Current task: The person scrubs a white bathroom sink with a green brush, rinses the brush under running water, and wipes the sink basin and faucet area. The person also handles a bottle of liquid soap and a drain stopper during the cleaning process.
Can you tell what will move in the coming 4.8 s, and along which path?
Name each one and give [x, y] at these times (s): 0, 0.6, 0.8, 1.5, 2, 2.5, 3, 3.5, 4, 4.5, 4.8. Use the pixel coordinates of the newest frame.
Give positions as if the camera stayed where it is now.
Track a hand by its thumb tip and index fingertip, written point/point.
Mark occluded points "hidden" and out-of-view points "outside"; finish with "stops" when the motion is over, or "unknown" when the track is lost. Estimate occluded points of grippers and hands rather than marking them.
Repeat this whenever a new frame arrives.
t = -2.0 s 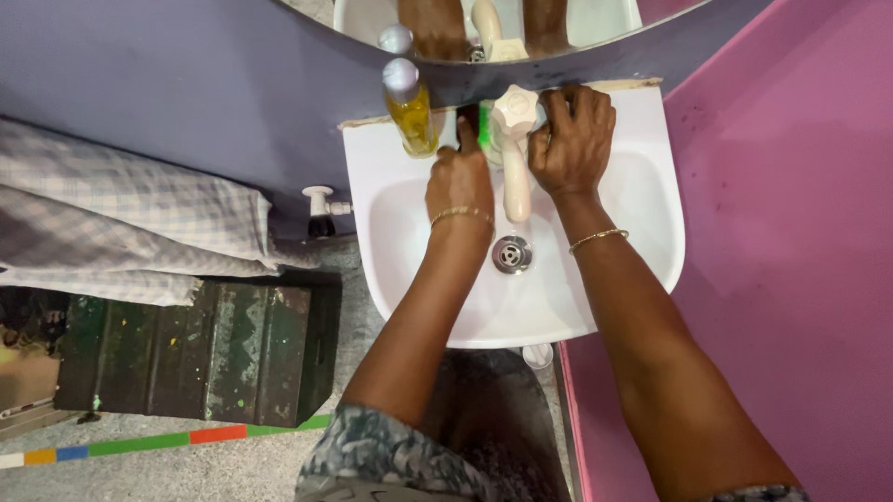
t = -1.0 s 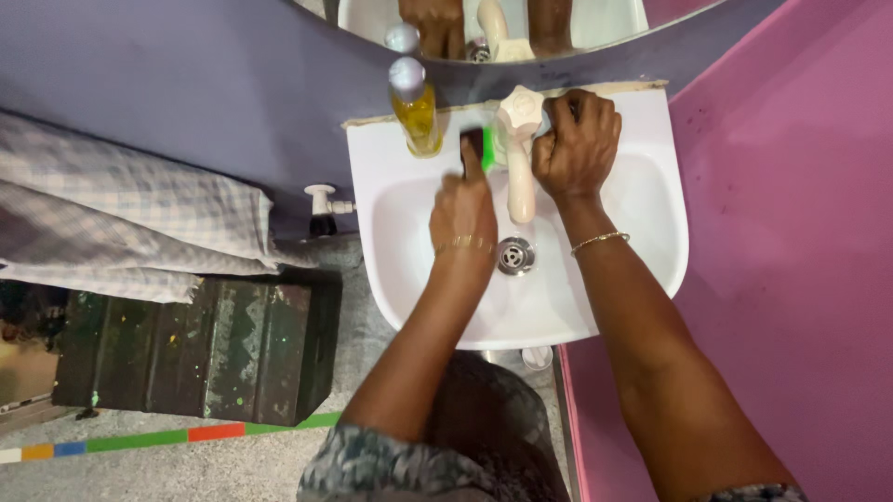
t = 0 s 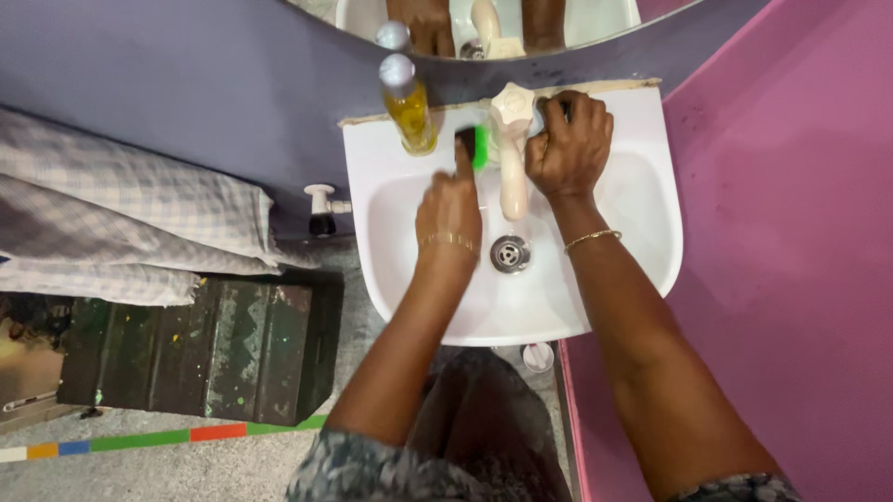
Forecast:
black scrub brush with green bristles: [470, 146] [471, 158] [474, 121] [470, 153] [472, 160] [475, 165] [479, 157] [484, 170] [479, 164] [478, 171] [474, 121]
left hand: [458, 196]/[453, 141] [460, 214]/[454, 153] [463, 175]/[453, 112] [451, 206]/[453, 144] [453, 210]/[455, 149] [455, 214]/[458, 153] [465, 216]/[463, 149] [474, 227]/[470, 161] [460, 219]/[462, 156] [464, 224]/[462, 165] [465, 164]/[454, 112]

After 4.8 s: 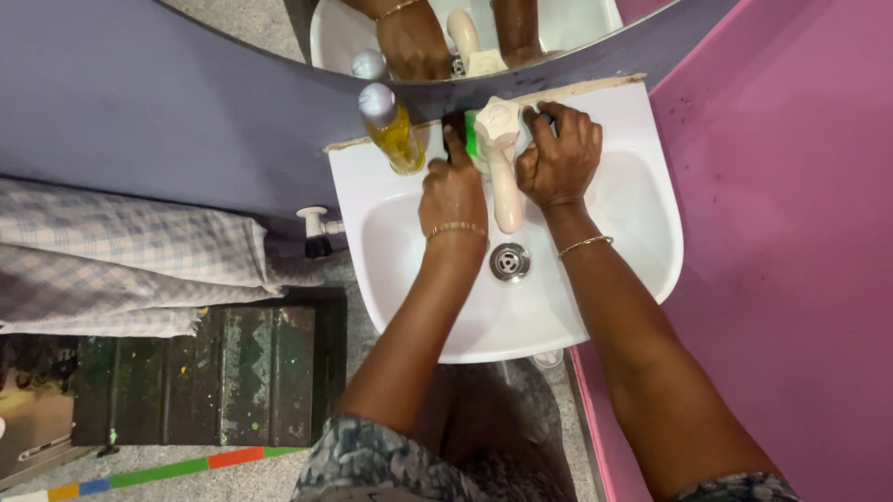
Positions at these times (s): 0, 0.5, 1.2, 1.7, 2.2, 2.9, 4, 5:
black scrub brush with green bristles: [460, 135] [464, 139] [468, 192] [480, 204] [490, 238] [547, 180] [524, 172] [513, 175]
left hand: [455, 178]/[439, 128] [460, 189]/[444, 133] [459, 244]/[451, 186] [461, 253]/[463, 199] [495, 262]/[486, 236] [503, 137]/[462, 106] [493, 126]/[497, 118] [495, 128]/[496, 121]
right hand: [529, 143]/[530, 111] [531, 143]/[531, 110] [532, 146]/[529, 112] [529, 151]/[527, 117] [516, 230]/[512, 241] [553, 197]/[561, 190] [528, 182]/[543, 178] [516, 182]/[523, 179]

